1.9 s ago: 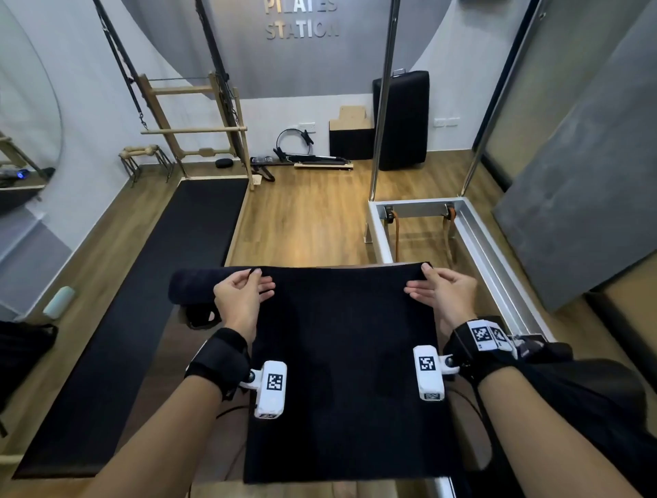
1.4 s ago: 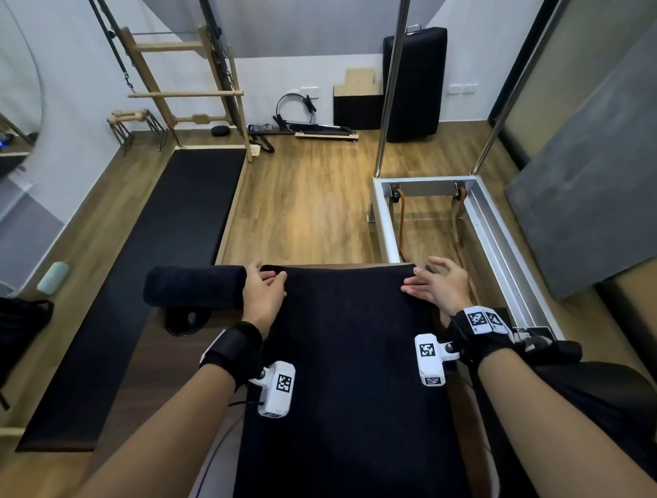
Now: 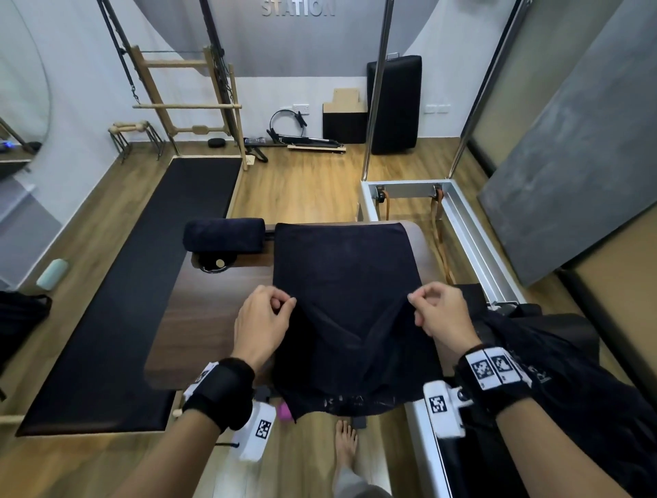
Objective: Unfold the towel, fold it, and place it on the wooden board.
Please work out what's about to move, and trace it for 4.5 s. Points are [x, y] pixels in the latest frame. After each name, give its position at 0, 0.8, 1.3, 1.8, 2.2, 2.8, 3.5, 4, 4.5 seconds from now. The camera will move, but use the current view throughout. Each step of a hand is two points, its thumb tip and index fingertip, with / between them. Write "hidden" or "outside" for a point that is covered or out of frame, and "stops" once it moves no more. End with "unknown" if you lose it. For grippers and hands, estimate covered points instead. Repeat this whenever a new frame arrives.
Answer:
dark navy towel with white logo: [347, 323] [351, 308] [353, 304] [351, 302] [351, 291] [348, 261] [348, 268] [349, 261] [349, 250]
left hand: [293, 293]/[290, 300] [308, 333]/[289, 334] [299, 317]/[284, 291] [301, 387]/[303, 364] [285, 314]/[289, 315] [287, 215]/[284, 222] [291, 229]/[287, 231] [293, 213]/[290, 215] [263, 205]/[261, 209]
right hand: [411, 291]/[416, 298] [411, 326]/[424, 324] [421, 323]/[424, 309] [409, 388]/[410, 351] [428, 349]/[418, 340] [404, 218]/[406, 218] [396, 229]/[397, 227] [401, 220]/[402, 209] [445, 205]/[442, 198]

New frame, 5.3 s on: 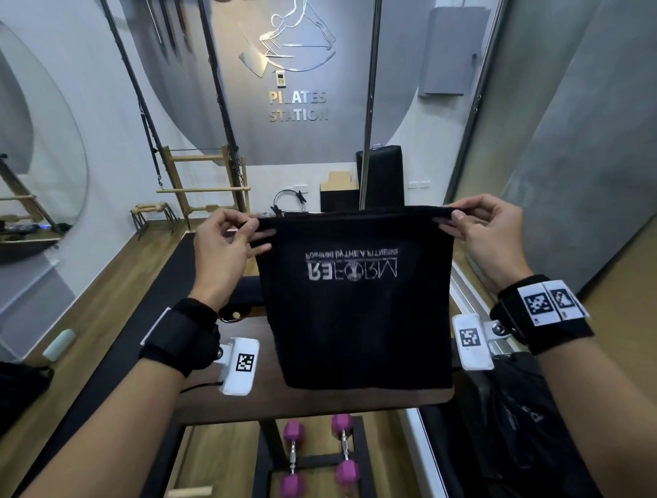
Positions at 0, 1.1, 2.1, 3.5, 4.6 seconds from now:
dark navy towel with white logo: [359, 300] [347, 285] [349, 345] [346, 339] [345, 332]
left hand: [252, 223]/[249, 225] [255, 230]/[255, 231] [299, 309]/[298, 317] [321, 387]/[313, 351] [290, 299]/[289, 300]
right hand: [455, 216]/[453, 211] [444, 221]/[440, 217] [418, 310]/[417, 315] [398, 374]/[393, 361] [400, 305]/[399, 301]

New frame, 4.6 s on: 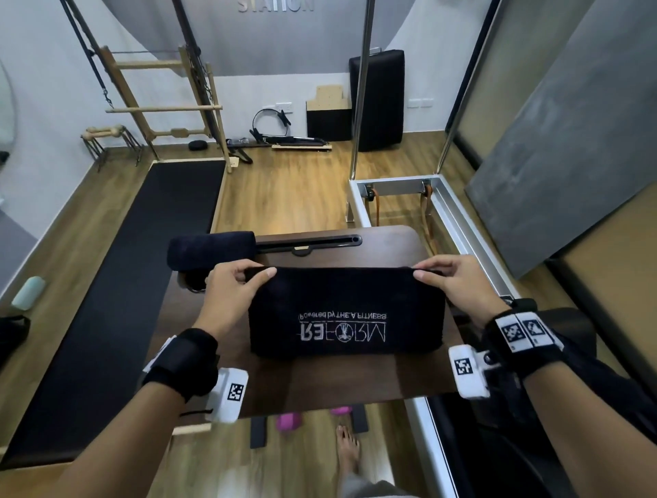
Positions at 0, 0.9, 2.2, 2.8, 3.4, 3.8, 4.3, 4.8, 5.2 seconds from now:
dark navy towel with white logo: [346, 311] [345, 311] [339, 329] [338, 326] [341, 320] [341, 315] [340, 312] [338, 299] [336, 292]
left hand: [273, 271]/[272, 272] [338, 305]/[321, 310] [302, 369]/[294, 365] [308, 364]/[294, 362] [320, 353]/[308, 343] [330, 351]/[329, 352] [322, 333]/[323, 342] [324, 321]/[322, 320] [321, 292]/[318, 288]
right hand: [416, 275]/[415, 270] [398, 324]/[390, 324] [385, 388]/[375, 375] [359, 406]/[363, 372] [374, 353]/[361, 359] [373, 336]/[367, 336] [358, 361]/[350, 348] [353, 319]/[348, 307] [359, 314]/[346, 299]

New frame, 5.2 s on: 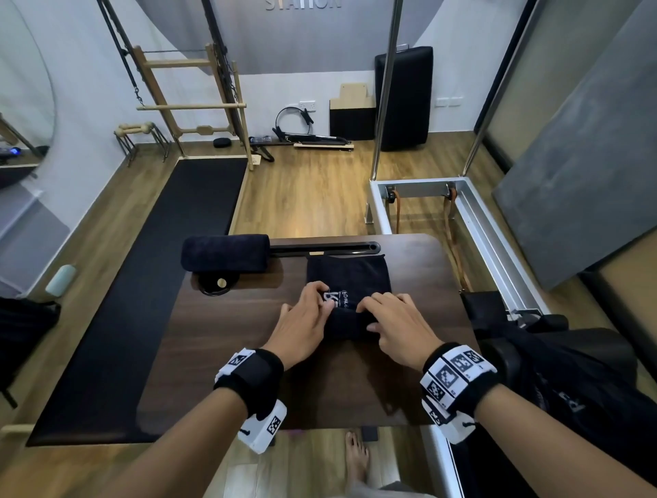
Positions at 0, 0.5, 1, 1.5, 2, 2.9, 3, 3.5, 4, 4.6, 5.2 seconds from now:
dark navy towel with white logo: [348, 303] [343, 295] [337, 295] [341, 291] [320, 295] [244, 291] [243, 292] [242, 289] [237, 287] [223, 270] [223, 270]
left hand: [332, 302]/[329, 297] [323, 288]/[321, 287] [311, 264]/[306, 274] [315, 258]/[298, 272] [275, 266]/[280, 273] [172, 264]/[183, 283] [175, 268]/[184, 287] [174, 270]/[184, 278] [148, 266]/[152, 276] [412, 330]/[395, 345] [640, 413]/[628, 412]
right hand: [371, 327]/[358, 311] [356, 298]/[362, 280] [352, 272]/[361, 266] [366, 259]/[378, 281] [337, 274]/[335, 287] [250, 273]/[260, 285] [249, 275]/[259, 289] [246, 267]/[261, 276] [258, 279]/[272, 281] [431, 350]/[420, 354] [650, 462]/[636, 461]

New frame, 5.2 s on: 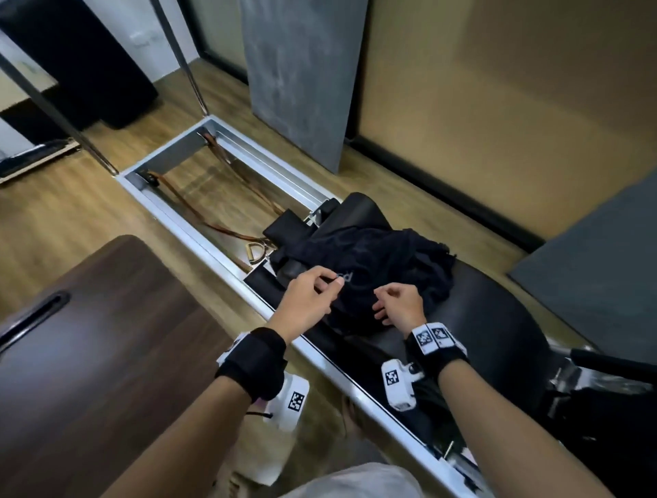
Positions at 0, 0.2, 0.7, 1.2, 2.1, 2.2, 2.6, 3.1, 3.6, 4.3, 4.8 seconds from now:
dark navy towel with white logo: [359, 272] [359, 272] [358, 266] [382, 285] outside outside outside outside outside [85, 422] [108, 402]
left hand: [341, 279]/[339, 281] [344, 270]/[342, 274] [329, 269]/[329, 271] [364, 269]/[335, 215] outside outside outside unknown
right hand: [379, 293]/[374, 298] [372, 276]/[377, 271] [372, 233]/[384, 243] [392, 236]/[425, 238] unknown

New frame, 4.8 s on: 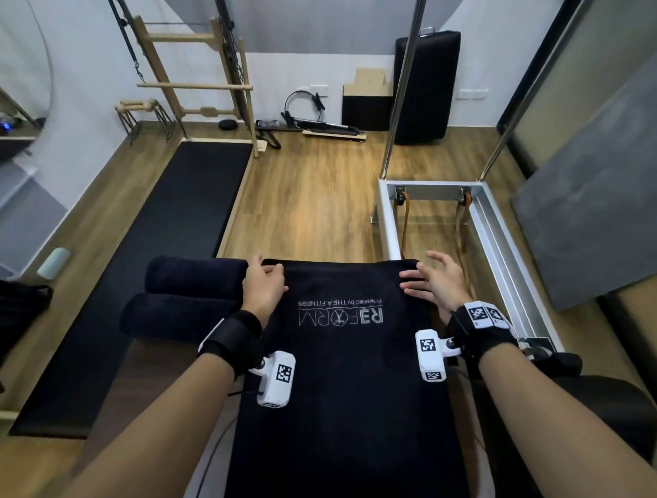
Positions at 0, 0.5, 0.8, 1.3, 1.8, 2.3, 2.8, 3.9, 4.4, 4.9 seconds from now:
dark navy towel with white logo: [344, 385] [339, 399] [341, 428] [342, 438] [347, 402] [346, 402] [341, 399] [339, 396] [347, 331] [344, 324]
left hand: [276, 266]/[261, 255] [270, 374]/[272, 379] [243, 466]/[233, 476] [248, 458]/[243, 470] [301, 310]/[299, 309] [275, 429]/[253, 427] [251, 416]/[238, 394] [242, 429]/[256, 438] [262, 267]/[263, 269] [275, 267]/[275, 269]
right hand: [422, 266]/[426, 255] [427, 364]/[420, 359] [456, 466]/[462, 463] [454, 465]/[463, 481] [403, 316]/[406, 315] [429, 437]/[445, 432] [442, 424]/[445, 418] [447, 463]/[435, 458] [436, 268]/[434, 267] [411, 268]/[410, 268]

